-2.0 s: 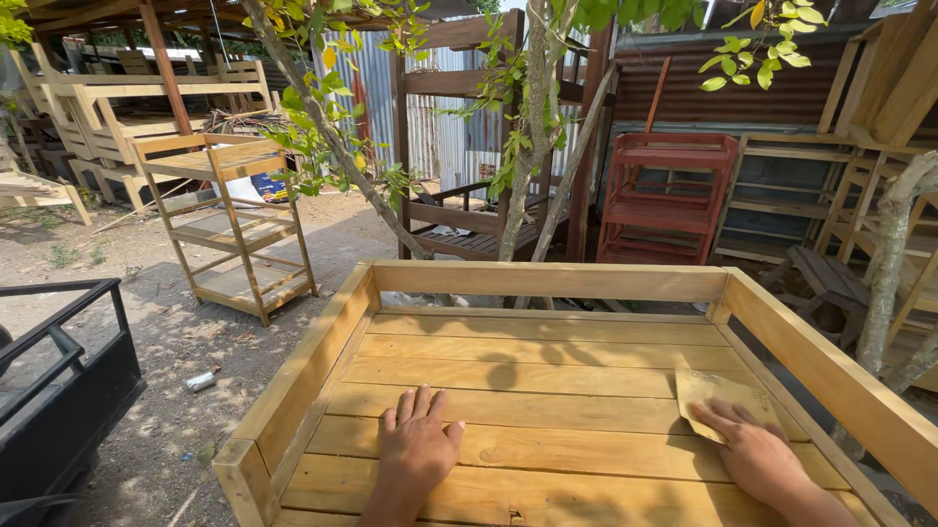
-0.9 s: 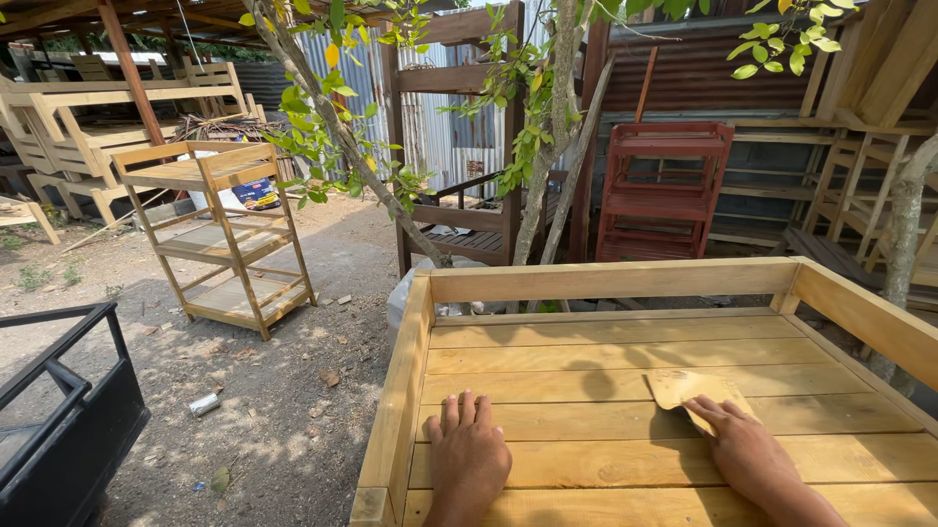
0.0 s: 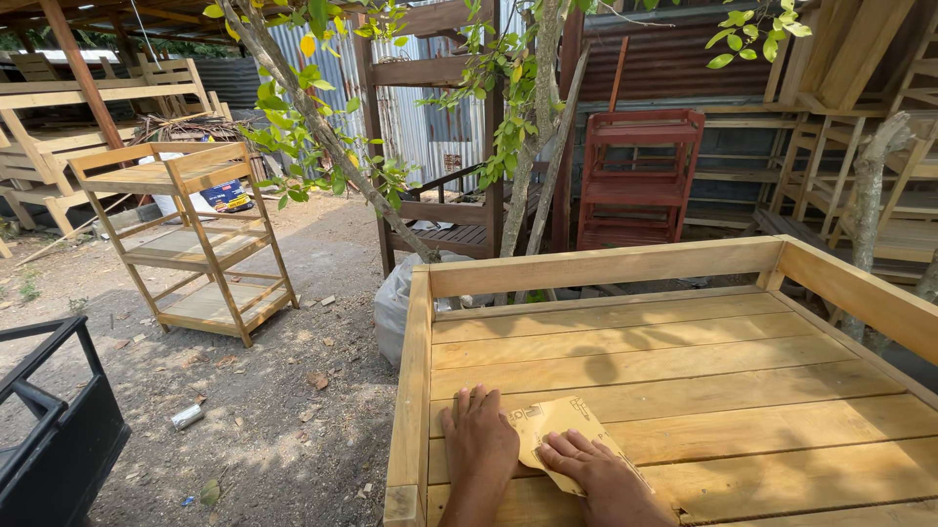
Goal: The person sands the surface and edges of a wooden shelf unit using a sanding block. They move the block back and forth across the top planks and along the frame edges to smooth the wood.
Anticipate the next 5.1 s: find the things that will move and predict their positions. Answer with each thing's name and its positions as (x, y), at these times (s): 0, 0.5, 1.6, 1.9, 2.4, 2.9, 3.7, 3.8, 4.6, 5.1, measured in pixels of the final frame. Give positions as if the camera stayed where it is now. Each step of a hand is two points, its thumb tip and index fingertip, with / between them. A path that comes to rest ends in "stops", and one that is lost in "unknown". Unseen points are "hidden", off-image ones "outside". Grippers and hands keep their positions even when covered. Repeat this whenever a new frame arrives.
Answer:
tan sandpaper sheet: (564, 435) (548, 441) (659, 398) (754, 380) (576, 442) (565, 447) (538, 427) (597, 394) (775, 337) (654, 332)
left hand: (502, 412)/(493, 393) (479, 380)/(484, 406) (510, 412)/(488, 383) (516, 417)/(487, 389) (497, 397)/(485, 392) (495, 390)/(489, 390) (475, 380)/(476, 382) (477, 381)/(474, 385) (512, 406)/(479, 384) (519, 400)/(485, 376)
right hand: (591, 487)/(546, 443) (556, 506)/(519, 456) (669, 442)/(645, 410) (751, 411)/(736, 381) (562, 492)/(544, 458) (552, 493)/(534, 465) (537, 478)/(512, 450) (597, 434)/(576, 408) (729, 339)/(725, 323) (648, 345)/(645, 328)

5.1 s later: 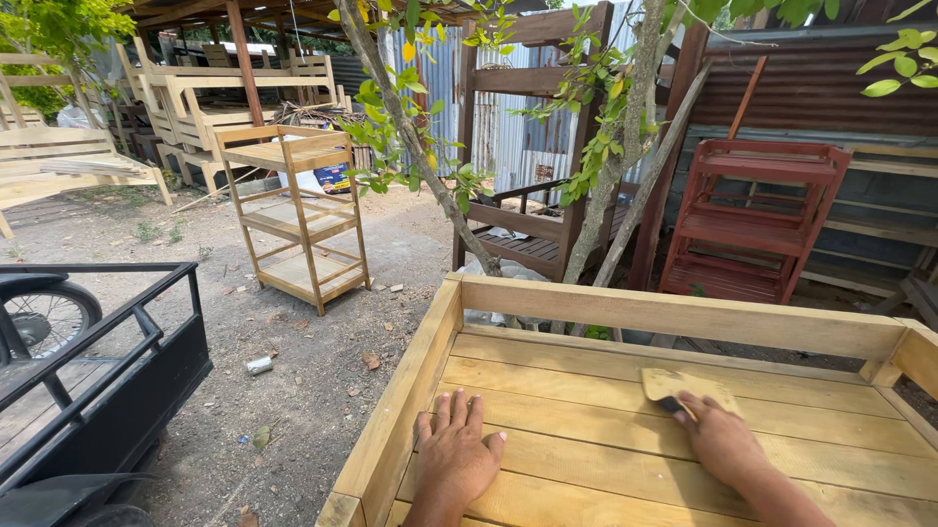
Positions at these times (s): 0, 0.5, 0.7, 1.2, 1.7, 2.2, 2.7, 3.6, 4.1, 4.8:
tan sandpaper sheet: (689, 395) (597, 375) (704, 382) (556, 349) (534, 352) (641, 375) (857, 424) (658, 379) (706, 375) (825, 372)
left hand: (500, 433)/(474, 396) (501, 434)/(473, 394) (501, 432)/(471, 391) (508, 438)/(467, 390) (507, 443)/(465, 398) (498, 436)/(463, 397) (489, 432)/(461, 395) (505, 411)/(477, 376) (537, 405)/(501, 372) (645, 405)/(602, 369)
right hand: (678, 409)/(681, 387) (583, 395)/(572, 377) (664, 375)/(667, 356) (535, 360)/(532, 344) (516, 363)/(514, 345) (606, 379)/(603, 360) (791, 413)/(792, 388) (635, 395)/(625, 374) (692, 395)/(678, 376) (850, 402)/(803, 369)

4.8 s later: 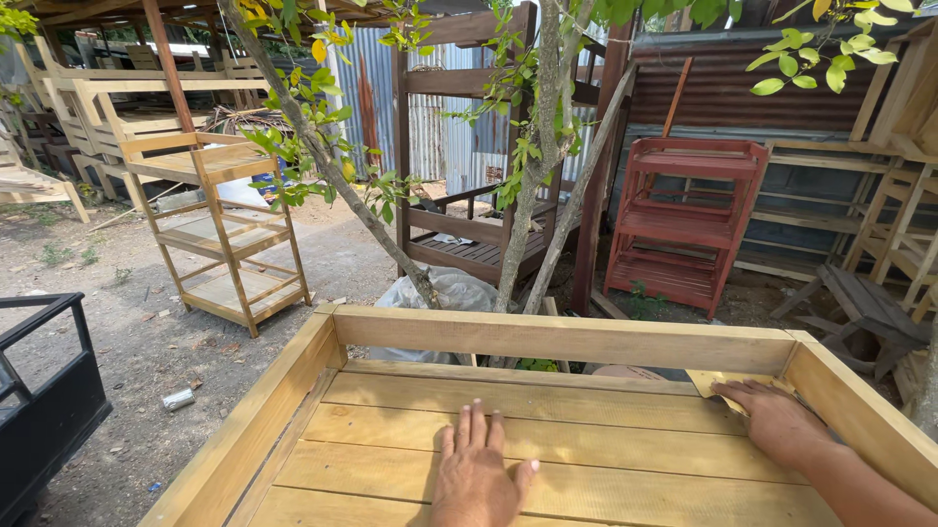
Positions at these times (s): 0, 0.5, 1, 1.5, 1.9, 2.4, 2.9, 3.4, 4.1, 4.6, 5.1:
tan sandpaper sheet: (737, 388) (759, 397) (722, 393) (769, 417) (838, 454) (808, 418) (752, 412) (703, 337) (537, 318) (628, 326) (506, 314)
left hand: (536, 458)/(495, 413) (574, 453)/(549, 416) (575, 455)/(547, 415) (577, 452)/(549, 417) (575, 453)/(549, 417) (578, 461)/(553, 418) (575, 457)/(551, 414) (449, 432)/(418, 395) (459, 435)/(424, 396) (422, 419)/(382, 386) (419, 422)/(383, 389)
right hand: (761, 420)/(716, 385) (773, 417)/(751, 392) (761, 414)/(726, 389) (791, 456)/(783, 433) (840, 475)/(854, 450) (750, 397)/(800, 387) (728, 439)/(719, 398) (665, 365)/(668, 311) (533, 342)/(514, 315) (611, 347)/(601, 311) (511, 345)/(485, 314)

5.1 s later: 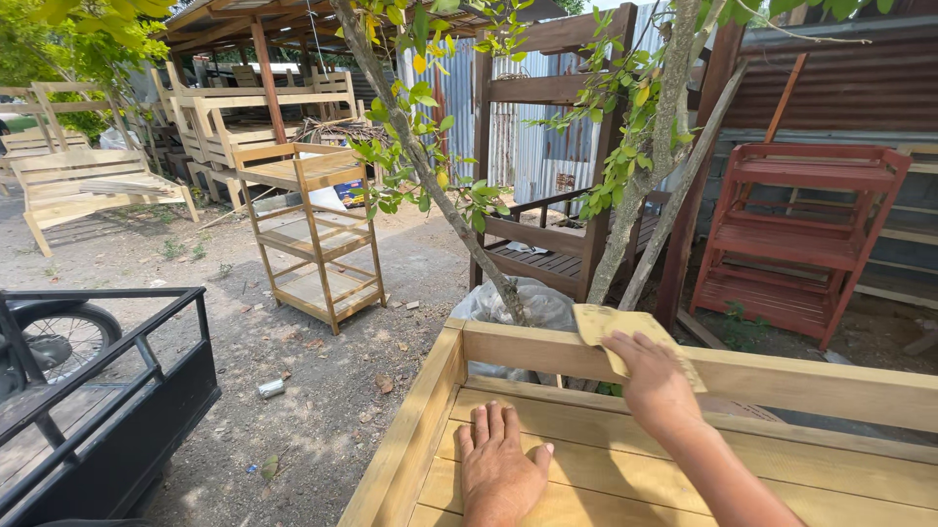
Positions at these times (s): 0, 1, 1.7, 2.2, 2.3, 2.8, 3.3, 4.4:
tan sandpaper sheet: (633, 341) (567, 339) outside (629, 344) (712, 355) (626, 342) (609, 362) (557, 351)
right hand: (639, 375)/(609, 340) (553, 372)/(531, 338) (916, 390)/(916, 355) (632, 382)/(604, 348) (718, 397)/(682, 348) (621, 367)/(596, 337) (630, 398)/(581, 367) (565, 388)/(533, 356)

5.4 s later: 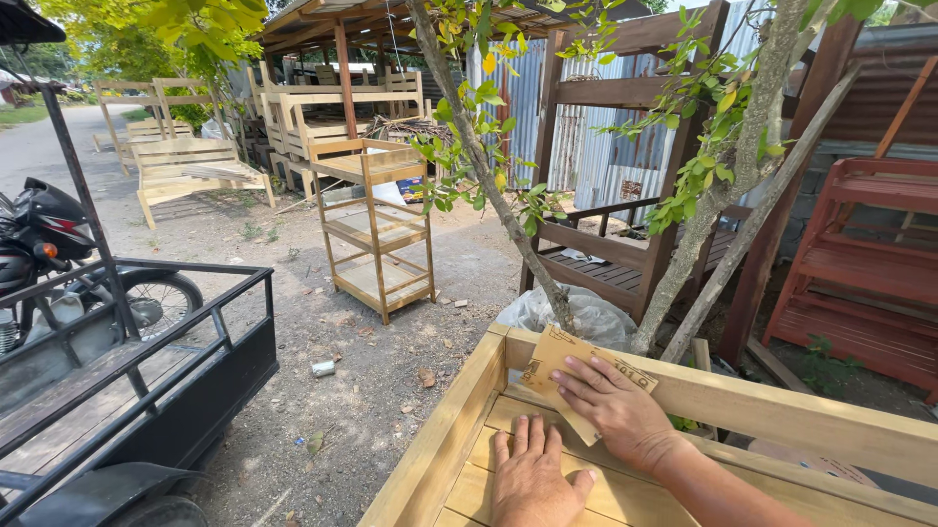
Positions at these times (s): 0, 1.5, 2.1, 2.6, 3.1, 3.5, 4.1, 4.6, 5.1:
tan sandpaper sheet: (583, 376) (596, 387) (812, 451) outside outside outside (929, 482) (863, 468) (717, 435)
left hand: (590, 473)/(547, 424) (583, 471)/(543, 421) (572, 460)/(540, 415) (569, 458)/(541, 413) (573, 459)/(545, 416) (578, 460)/(546, 414) stops
right hand: (598, 419)/(561, 385) (595, 425)/(573, 395) (829, 497)/(772, 447) outside outside outside outside (924, 447)/(911, 427) (744, 420)/(751, 402)

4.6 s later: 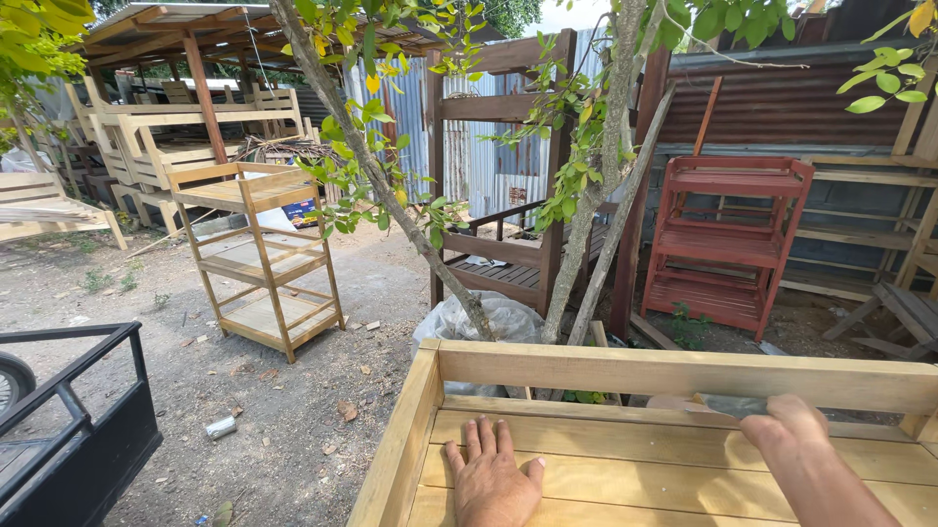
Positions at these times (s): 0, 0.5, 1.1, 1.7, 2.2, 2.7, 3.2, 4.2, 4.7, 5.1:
tan sandpaper sheet: (737, 405) (633, 404) (603, 401) (487, 388) (726, 399) (845, 406) (643, 400) (612, 410) (755, 422) (577, 403)
left hand: (536, 460)/(494, 422) (533, 457)/(494, 420) (530, 455)/(485, 418) (529, 468)/(494, 419) (518, 451)/(478, 416) (518, 450)/(477, 414) (522, 452)/(482, 417) (515, 451)/(481, 417) (518, 452)/(480, 418) (501, 443)/(457, 421)
right hand: (772, 379)/(761, 365) (651, 387)/(653, 370) (635, 391)/(634, 377) (509, 375)/(497, 362) (763, 393)/(731, 385) (901, 403)/(887, 380) (668, 385)/(661, 368) (625, 453)/(599, 410) (732, 437)/(711, 397) (593, 433)/(562, 402)

